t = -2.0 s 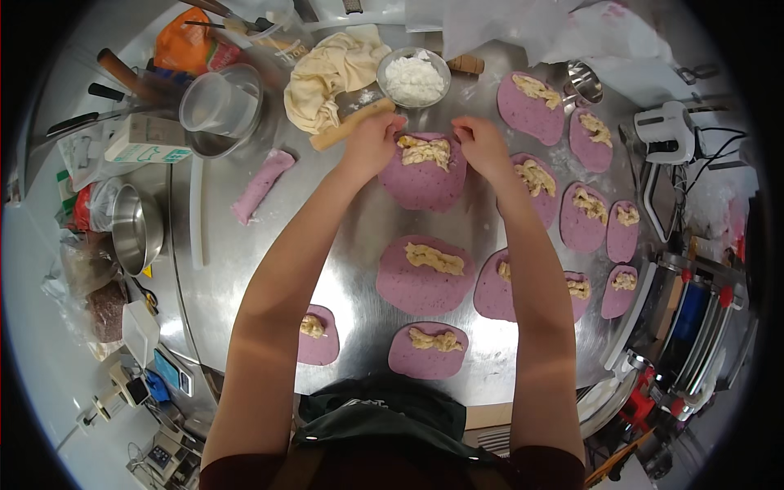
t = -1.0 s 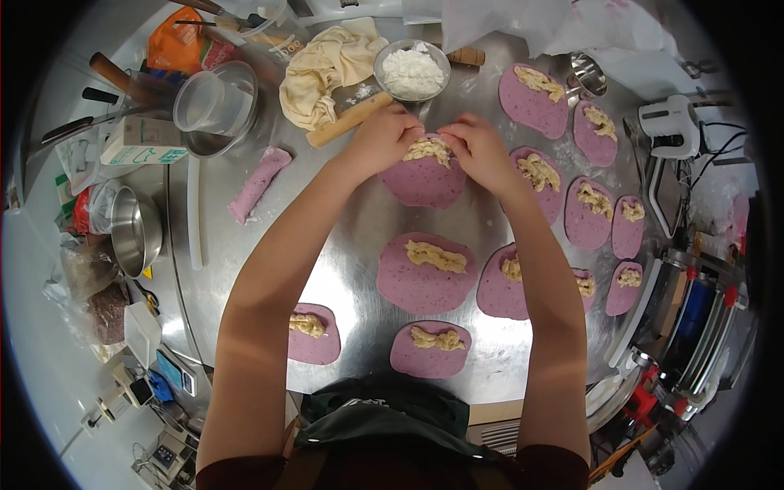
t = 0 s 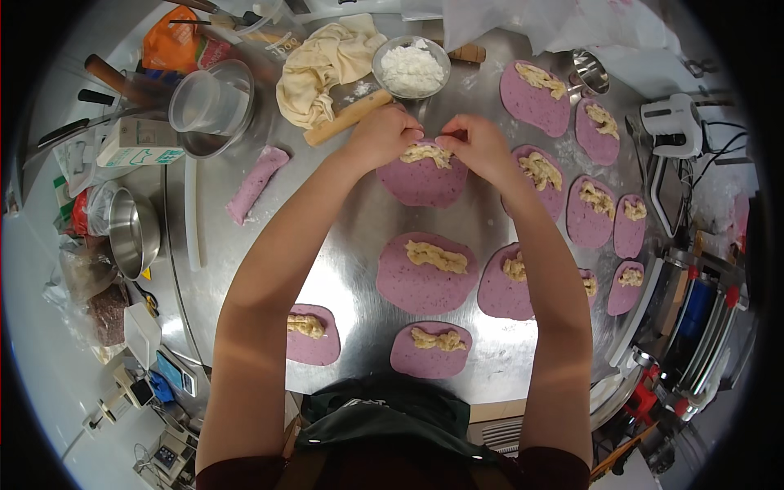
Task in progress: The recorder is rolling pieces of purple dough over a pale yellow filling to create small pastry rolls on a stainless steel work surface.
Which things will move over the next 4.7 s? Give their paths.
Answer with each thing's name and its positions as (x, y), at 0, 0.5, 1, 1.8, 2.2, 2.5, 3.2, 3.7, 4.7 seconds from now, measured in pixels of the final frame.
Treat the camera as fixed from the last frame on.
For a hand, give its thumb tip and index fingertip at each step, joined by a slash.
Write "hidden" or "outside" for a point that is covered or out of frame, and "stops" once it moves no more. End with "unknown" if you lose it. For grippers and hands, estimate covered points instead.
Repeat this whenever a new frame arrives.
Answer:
left hand: (417, 136)/(418, 134) (417, 144)/(421, 136) (413, 171)/(418, 138) (416, 139)/(420, 134) (414, 146)/(420, 141) (407, 153)/(420, 146) (412, 173)/(422, 158) (418, 156)/(422, 144) (411, 181)/(425, 155)
right hand: (439, 142)/(448, 139) (443, 153)/(444, 140) (444, 174)/(441, 156) (442, 148)/(441, 136) (439, 151)/(439, 146) (441, 158)/(440, 147) (446, 178)/(443, 167) (440, 161)/(440, 152) (449, 182)/(443, 162)

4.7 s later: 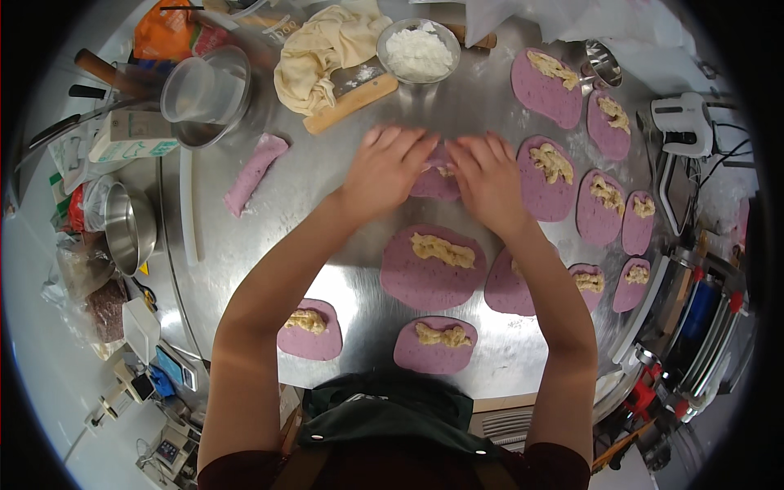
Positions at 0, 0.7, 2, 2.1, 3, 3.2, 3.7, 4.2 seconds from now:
left hand: (416, 171)/(431, 145) (419, 185)/(432, 161) (409, 174)/(424, 133) (405, 174)/(416, 124) (384, 158)/(373, 93) (382, 154)/(373, 93) (409, 149)/(418, 127) (404, 176)/(418, 154)
right hand: (456, 174)/(450, 152) (450, 187)/(447, 165) (457, 182)/(457, 144) (458, 184)/(464, 139) (460, 185)/(483, 124) (467, 187)/(491, 131) (443, 162)/(442, 143) (444, 188)/(442, 168)

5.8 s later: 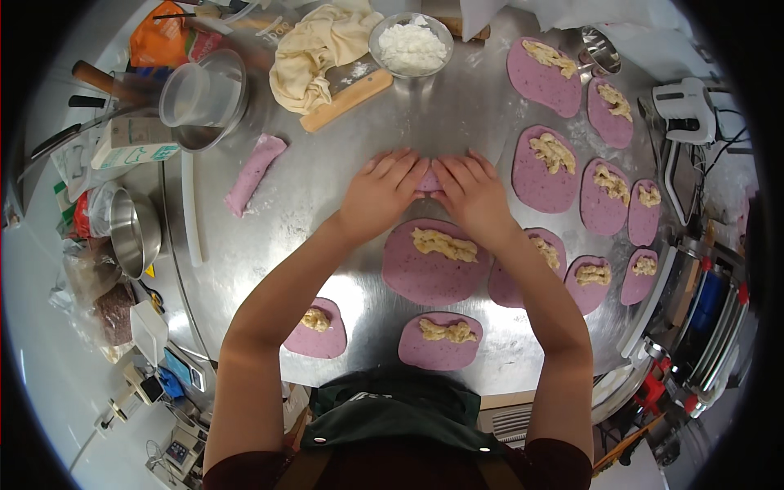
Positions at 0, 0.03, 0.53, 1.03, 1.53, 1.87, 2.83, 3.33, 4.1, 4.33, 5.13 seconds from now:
purple dough piece with pale yellow filling: (429, 178) (429, 180) (429, 186) (432, 195) (437, 203) (438, 204) (369, 178) (346, 197) stops
left hand: (417, 197)/(425, 162) (416, 199)/(424, 165) (419, 208)/(424, 168) (419, 217)/(429, 178) (410, 219)/(423, 188) (415, 219)/(426, 186) (350, 194)/(351, 173) (324, 217)/(319, 188) (336, 211)/(333, 197) (336, 210)/(334, 199) (328, 200)/(323, 186)
right hand: (438, 196)/(437, 164) (438, 200)/(436, 168) (438, 209)/(439, 174) (441, 216)/(438, 183) (454, 222)/(456, 182) (453, 226)/(454, 186) (387, 192)/(385, 165) (371, 215)/(368, 185) (346, 212)/(343, 197) (345, 210)/(342, 198) (358, 200)/(360, 186)

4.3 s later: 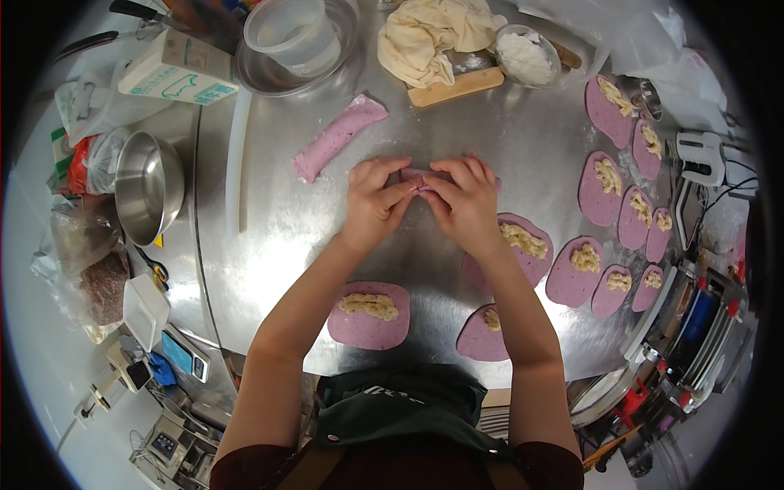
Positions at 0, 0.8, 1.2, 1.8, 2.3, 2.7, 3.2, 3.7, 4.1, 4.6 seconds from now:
purple dough piece with pale yellow filling: (431, 183) (435, 184) (451, 183) (451, 183) (435, 183) (436, 184) (441, 184) (445, 188) (448, 188) (456, 187)
left hand: (413, 193)/(419, 181) (415, 181)/(414, 165) (331, 173)/(283, 157) (320, 222)/(315, 194) (415, 188)/(417, 175) (419, 191)/(425, 181) (432, 190)/(439, 176) (438, 187)/(441, 174) (446, 185)/(451, 177) (456, 186)/(461, 177)
right hand: (428, 194)/(429, 182) (448, 186)/(454, 173) (351, 177)/(356, 177) (372, 245)/(364, 228) (446, 194)/(449, 174) (436, 189)/(438, 179) (453, 191)/(458, 171) (454, 191)/(458, 178) (461, 188)/(462, 176) (473, 191)/(476, 177)

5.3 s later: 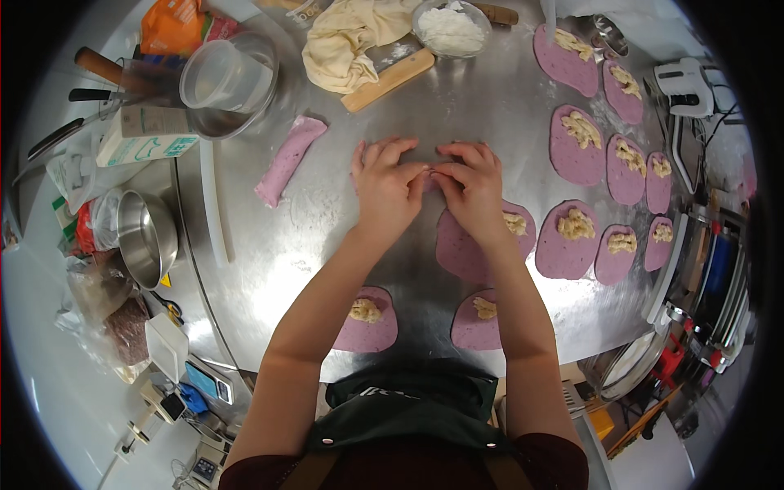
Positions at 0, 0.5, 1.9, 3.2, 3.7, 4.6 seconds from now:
purple dough piece with pale yellow filling: (421, 180) (406, 183) (388, 183) (397, 173) stops
left hand: (419, 175)/(425, 165) (433, 177)/(441, 166) (375, 201)/(367, 177) (379, 202)/(363, 186) (384, 189)/(371, 177) (379, 193)/(371, 179)
right hand: (436, 178)/(436, 166) (447, 184)/(446, 169) (384, 188)/(383, 178) (390, 186)/(380, 173) (387, 183)/(377, 170) (387, 185)/(374, 171)

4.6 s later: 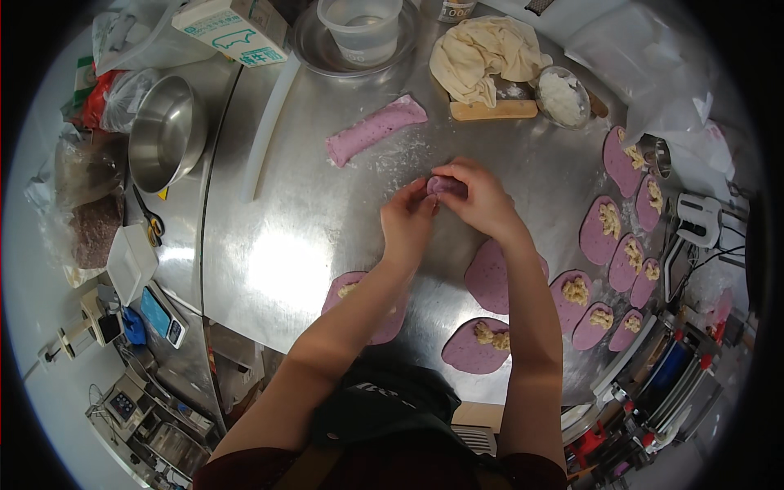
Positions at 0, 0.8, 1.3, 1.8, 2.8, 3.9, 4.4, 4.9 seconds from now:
left hand: (430, 197)/(424, 181) (428, 187)/(425, 180) (429, 182)/(428, 172) (434, 173)/(437, 170) (423, 185)/(428, 174) (429, 176)/(431, 175) (427, 179)/(428, 173) (429, 175)/(429, 166)

